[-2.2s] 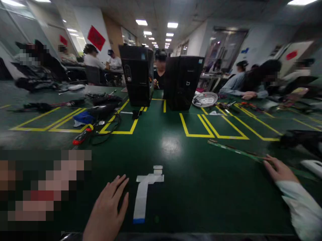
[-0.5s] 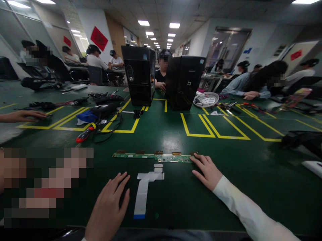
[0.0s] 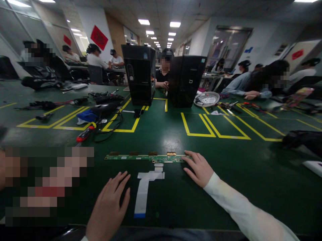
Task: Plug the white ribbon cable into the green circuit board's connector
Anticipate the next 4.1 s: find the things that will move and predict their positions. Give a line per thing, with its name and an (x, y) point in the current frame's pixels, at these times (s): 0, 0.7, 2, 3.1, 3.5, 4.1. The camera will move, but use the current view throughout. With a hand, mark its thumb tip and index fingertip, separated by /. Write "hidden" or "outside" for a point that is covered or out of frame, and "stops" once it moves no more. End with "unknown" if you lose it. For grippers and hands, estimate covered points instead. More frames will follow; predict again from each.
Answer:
white ribbon cable with blue end: (144, 186) (147, 183) (155, 177) (157, 184) stops
left hand: (130, 190)/(130, 175) (156, 184)/(161, 173) (175, 183)/(172, 169) (162, 183)/(164, 165) (128, 186)/(133, 171) (129, 187)/(133, 175)
right hand: (185, 168)/(182, 158) (180, 171)/(175, 160) (180, 173)/(174, 161) (180, 173)/(174, 162) (180, 172)/(174, 161) (172, 181)/(164, 168)

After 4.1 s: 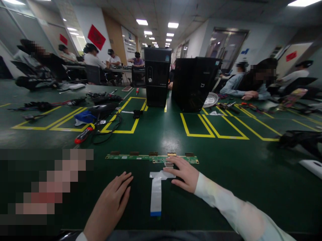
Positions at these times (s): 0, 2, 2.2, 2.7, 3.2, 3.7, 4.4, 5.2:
long green circuit board: (152, 158) hidden (268, 151) stops
white ribbon cable with blue end: (156, 185) hidden (258, 158) (262, 164) (257, 164) (214, 154) (156, 172) (141, 190)

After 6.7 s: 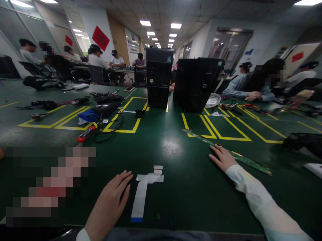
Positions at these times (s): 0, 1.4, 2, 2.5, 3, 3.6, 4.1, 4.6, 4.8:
long green circuit board: (221, 149) (167, 152) (151, 154) (150, 153) (153, 154) stops
white ribbon cable with blue end: (142, 189) (142, 189) (142, 189) (142, 189) (155, 179) (154, 177) (154, 174) stops
left hand: (130, 188)/(133, 176) (130, 187)/(134, 175) (130, 187)/(133, 175) (130, 187)/(133, 174) (152, 187)/(157, 176) (170, 186)/(171, 171) (172, 184)/(171, 169) (173, 182)/(171, 167) (173, 181)/(172, 166)
right hand: (210, 155)/(211, 147) (200, 160)/(202, 149) (188, 161)/(187, 149) (180, 165)/(174, 156) (181, 168)/(175, 159) stops

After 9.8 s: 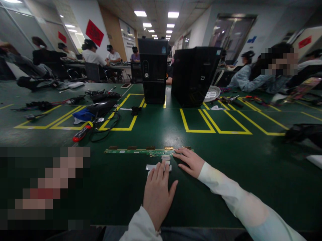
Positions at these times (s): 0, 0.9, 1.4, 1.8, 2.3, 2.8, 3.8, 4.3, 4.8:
white ribbon cable with blue end: (150, 170) (150, 174) (149, 175) (150, 175) (149, 175) (150, 174) (151, 170) (151, 171) (164, 166)
left hand: (174, 179)/(169, 164) (175, 179)/(168, 165) (175, 179)/(168, 164) (175, 179)/(168, 164) (175, 179)/(168, 164) (174, 178)/(168, 164) (172, 177)/(169, 163) (173, 176)/(170, 163) (168, 172)/(164, 157)

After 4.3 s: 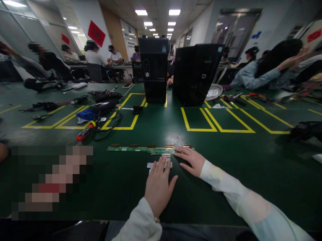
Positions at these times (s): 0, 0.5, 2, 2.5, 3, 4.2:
long green circuit board: (150, 150) (151, 150) (161, 152) (201, 150) (263, 146) (261, 141)
white ribbon cable with blue end: (151, 169) (164, 164) (168, 177) (218, 160) (254, 149) hidden
left hand: (174, 175)/(170, 161) (169, 170)/(164, 155) (125, 179)/(126, 167) stops
right hand: (181, 164)/(173, 154) (180, 163)/(174, 154) (181, 172)/(175, 160) unknown

